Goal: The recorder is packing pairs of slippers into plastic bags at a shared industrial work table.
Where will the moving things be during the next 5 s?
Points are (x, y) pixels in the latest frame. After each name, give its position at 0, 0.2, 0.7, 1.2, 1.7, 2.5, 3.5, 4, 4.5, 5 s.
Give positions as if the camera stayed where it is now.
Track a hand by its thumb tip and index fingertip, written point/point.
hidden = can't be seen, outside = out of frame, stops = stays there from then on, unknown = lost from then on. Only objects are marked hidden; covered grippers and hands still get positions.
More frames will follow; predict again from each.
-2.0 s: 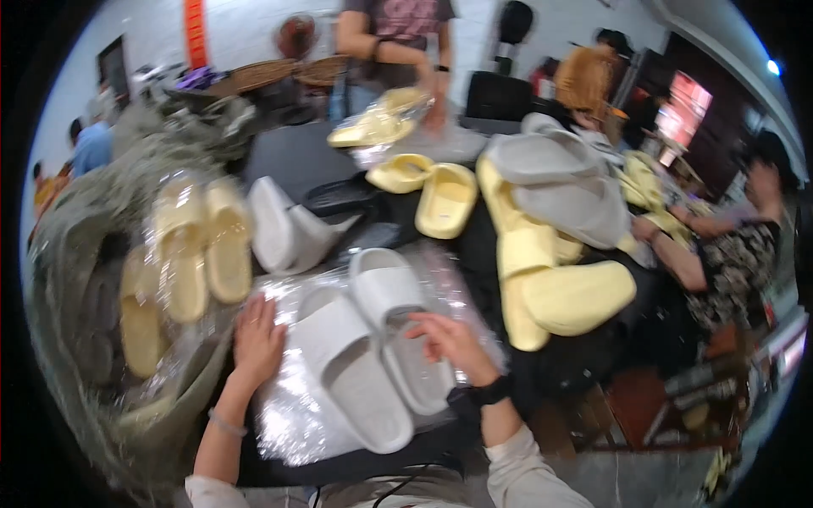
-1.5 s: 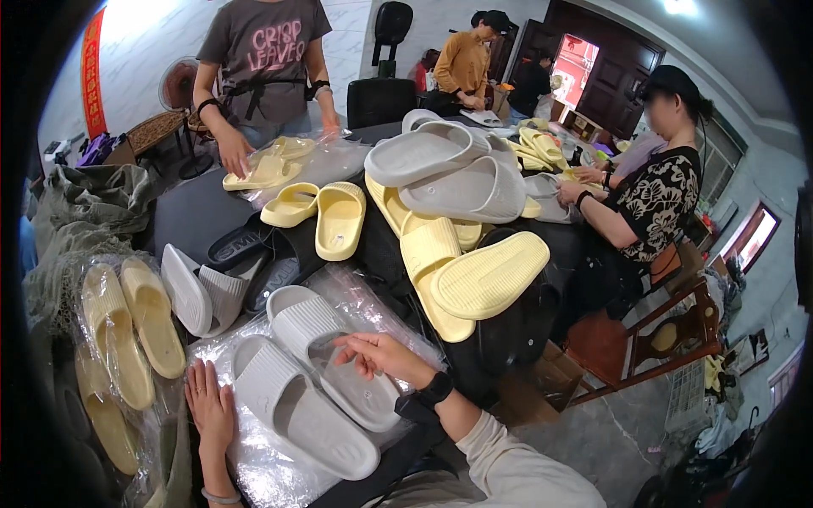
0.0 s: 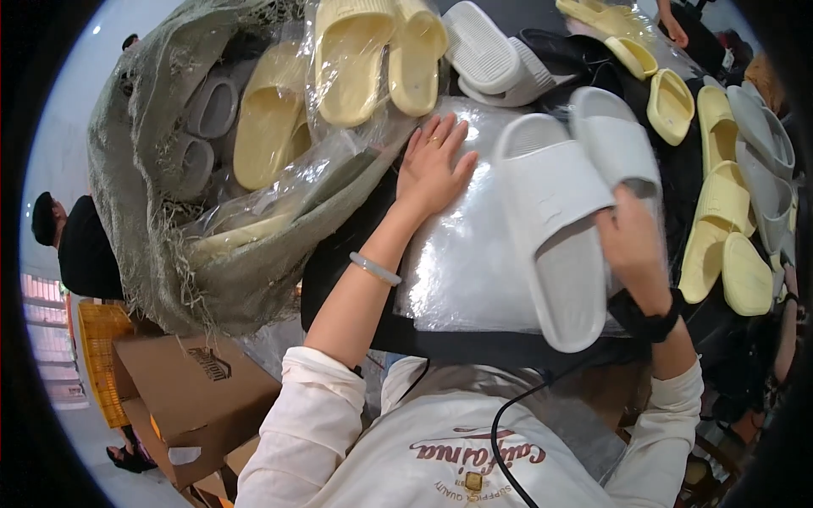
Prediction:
pair of light grey slippers: (578, 216) (517, 220) (589, 238) (595, 238) (638, 133) (659, 115) stops
pair of yellow slippers: (377, 53) (377, 53) (377, 53) (377, 53) (377, 53) (377, 53) (377, 47) (516, 42) (395, 180) (544, 197)
clear plastic bag: (372, 70) (372, 70) (372, 70) (372, 70) (372, 70) (372, 70) (367, 69) (499, 74) (380, 195) (560, 198)
left hand: (471, 157)/(462, 124) (462, 164)/(462, 129) (468, 162)/(458, 130) (549, 140)/(547, 122) (535, 155)/(533, 130) (538, 156)/(536, 130) (337, 41)/(314, 39) outside (300, 235)/(323, 217) (536, 320)/(542, 318)
right hand: (601, 211)/(608, 199) (533, 216)/(539, 201) (601, 247)/(607, 237) (606, 241)/(614, 229) (661, 155)/(663, 147) (559, 161)/(556, 157) (539, 177)/(536, 173) (540, 182)/(535, 170) (459, 158)/(432, 144) (639, 131)/(589, 108)

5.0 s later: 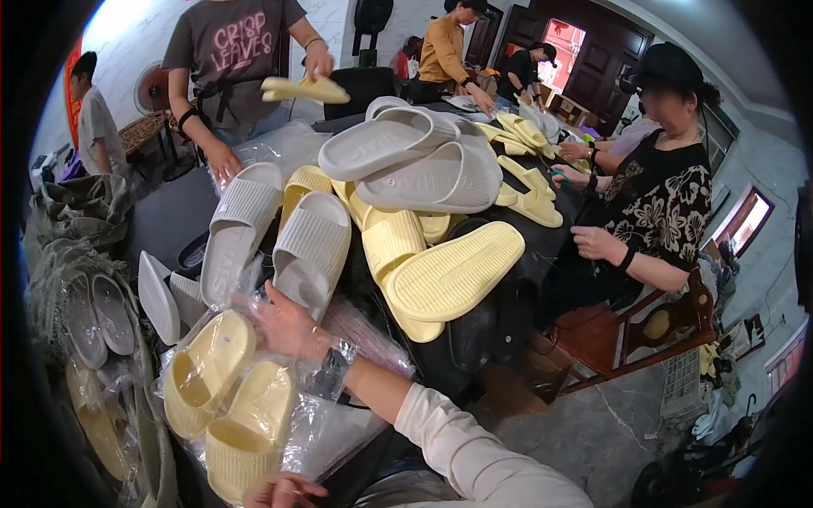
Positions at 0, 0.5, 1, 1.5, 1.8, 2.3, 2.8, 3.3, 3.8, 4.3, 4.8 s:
pair of light grey slippers: (277, 244) (277, 244) (277, 244) (258, 235) (245, 231) stops
pair of yellow slippers: (231, 404) (243, 412) (245, 414) (245, 414) (245, 414) (245, 414) (245, 414) (251, 413) (243, 415) (270, 416) (305, 397)
clear plastic bag: (252, 387) (265, 391) (264, 403) (268, 402) (268, 402) (268, 402) (268, 405) (300, 391) (291, 397) (316, 392) (321, 379)
left hand: (287, 481)/(296, 474) (206, 422)/(181, 395) (214, 422)/(188, 395) (215, 422)/(194, 395) unknown
right hand: (270, 281)/(229, 300) (277, 286)/(280, 297) (339, 345)/(350, 366) (298, 291)/(291, 279) (308, 278)/(298, 263) (336, 414)/(313, 413) (319, 342)/(320, 349) (280, 405)/(247, 406) (241, 427)/(236, 411) (277, 423)/(268, 409) (318, 411)/(307, 400)

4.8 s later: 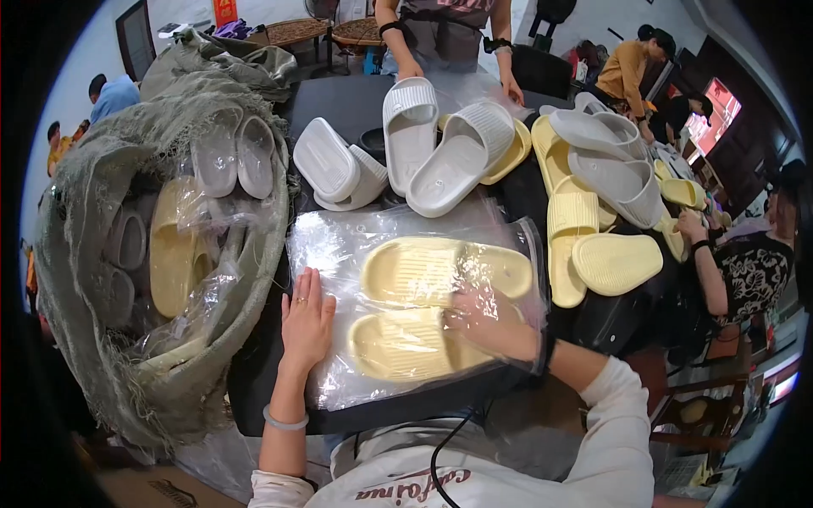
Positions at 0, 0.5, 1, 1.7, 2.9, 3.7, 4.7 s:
pair of yellow slippers: (432, 307) (664, 326) (442, 296) (486, 260) (439, 268) stops
clear plastic bag: (426, 305) (388, 307) stops
single yellow slipper: (616, 263) (616, 263) (616, 263) (616, 263) (616, 263) (646, 204) (654, 242)
pair of grey slippers: (607, 163) (607, 163) (607, 163) (607, 163) (607, 163) (595, 151) (609, 181)
left hand: (327, 299)/(309, 272) (356, 315)/(317, 274) (351, 315)/(328, 276) (354, 318)/(333, 279) (343, 318)/(326, 283) (331, 316)/(318, 279) (339, 320)/(325, 282)
right hand: (449, 322)/(442, 308) (570, 312)/(561, 294) (536, 284)/(515, 264) (519, 273)/(486, 263) (473, 319)/(476, 292) (624, 228)/(662, 227) (620, 284)/(647, 276)

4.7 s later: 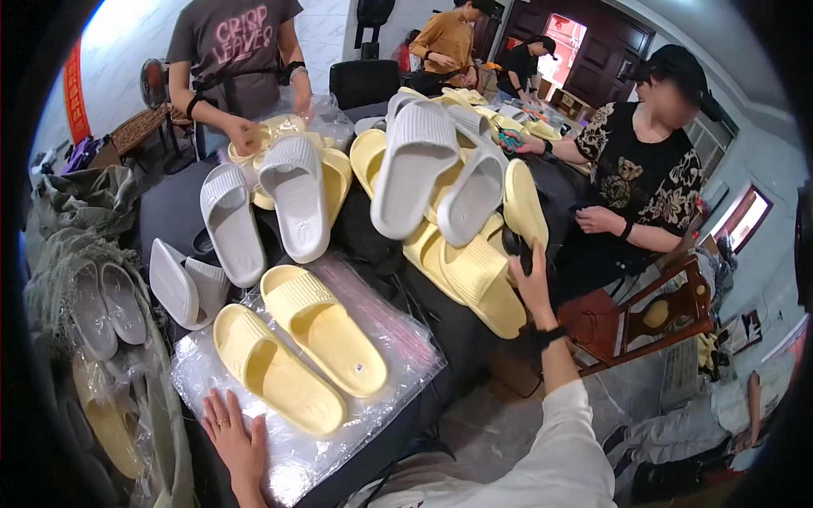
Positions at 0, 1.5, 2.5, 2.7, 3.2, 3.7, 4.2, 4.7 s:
pair of yellow slippers: (302, 349) (302, 349) (302, 349) (302, 349) (302, 349) (307, 347) (323, 321) (416, 123)
single yellow slipper: (525, 207) (489, 195) (473, 215) stops
pair of black slippers: (523, 248) (532, 232) (514, 183) (560, 203) (527, 185) stops
pair of grey slippers: (442, 175) (384, 219) stops
right hand: (509, 262)/(536, 239) (433, 214)/(436, 204) (501, 229)/(521, 214) (533, 228)/(539, 215) (364, 364)/(360, 333) (302, 345)/(326, 342) (340, 315)/(350, 306) (363, 152)/(353, 155)

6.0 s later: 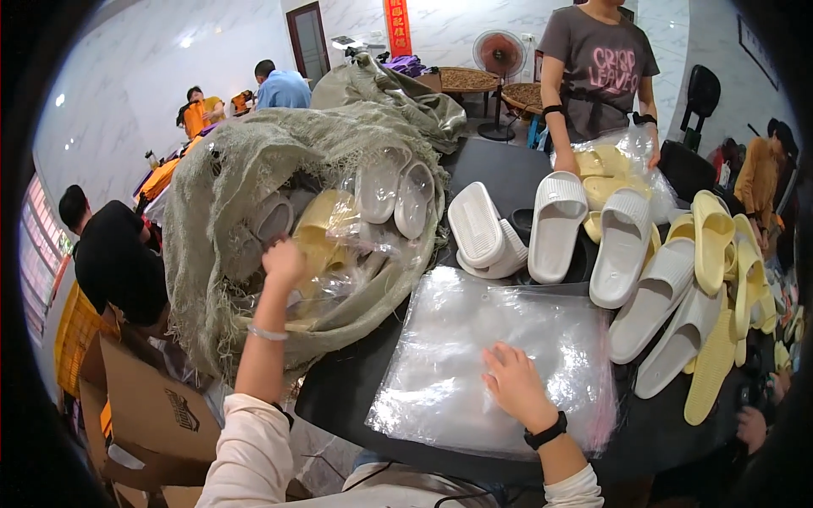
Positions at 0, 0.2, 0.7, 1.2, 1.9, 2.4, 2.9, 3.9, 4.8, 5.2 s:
pair of yellow slippers: (320, 239) (325, 240) (319, 242) (381, 270) (530, 331) (530, 366) (515, 364) (504, 373) (498, 374) (492, 362)
clear plastic bag: (318, 260) (323, 259) (309, 244) (367, 274) (515, 340) (536, 368) (524, 373) (509, 381) (501, 378) (498, 367)
left hand: (308, 257)/(287, 236) (310, 265)/(281, 231) (296, 224)/(293, 213) unknown
right hand: (486, 377)/(489, 352) (484, 377)/(487, 352) (459, 369)/(467, 343) (455, 371)/(466, 338) (595, 341)/(564, 315) (595, 315)/(565, 297) (594, 319)/(565, 305) (605, 410)/(611, 407) (585, 372)/(584, 337) (572, 397)/(580, 350)

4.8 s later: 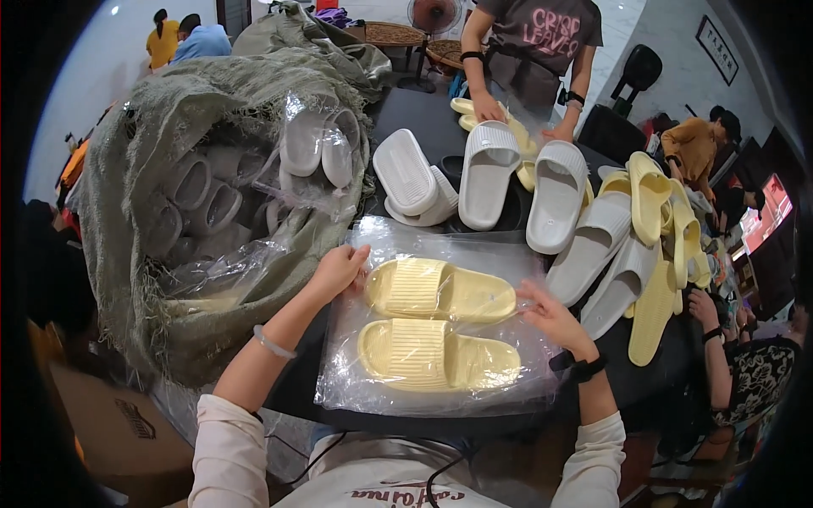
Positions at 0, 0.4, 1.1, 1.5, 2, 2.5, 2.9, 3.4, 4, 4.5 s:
pair of yellow slippers: (438, 324) (431, 312) (430, 314) (430, 314) (430, 315) (585, 328) (574, 334) (527, 341) (477, 310) (517, 316)
clear plastic bag: (442, 328) (437, 317) (442, 318) (440, 316) (450, 323) (446, 322) (412, 316) stops
left hand: (368, 249)/(363, 265) (360, 238)/(356, 240) (365, 335)/(358, 296) (371, 337)/(356, 297) (372, 341)/(353, 296) (390, 354)/(361, 304) (395, 357)/(378, 315) (374, 343)/(369, 309) (387, 344)/(383, 313) (387, 342)/(382, 310)
right hand: (527, 316)/(521, 281) (515, 341)/(517, 294) (520, 345)/(503, 301) (482, 347)/(473, 324) (438, 326)/(431, 310) (596, 330)/(593, 315) (577, 358)/(572, 343) (550, 344)/(525, 321) (505, 302)/(481, 287) (532, 315)/(515, 302)

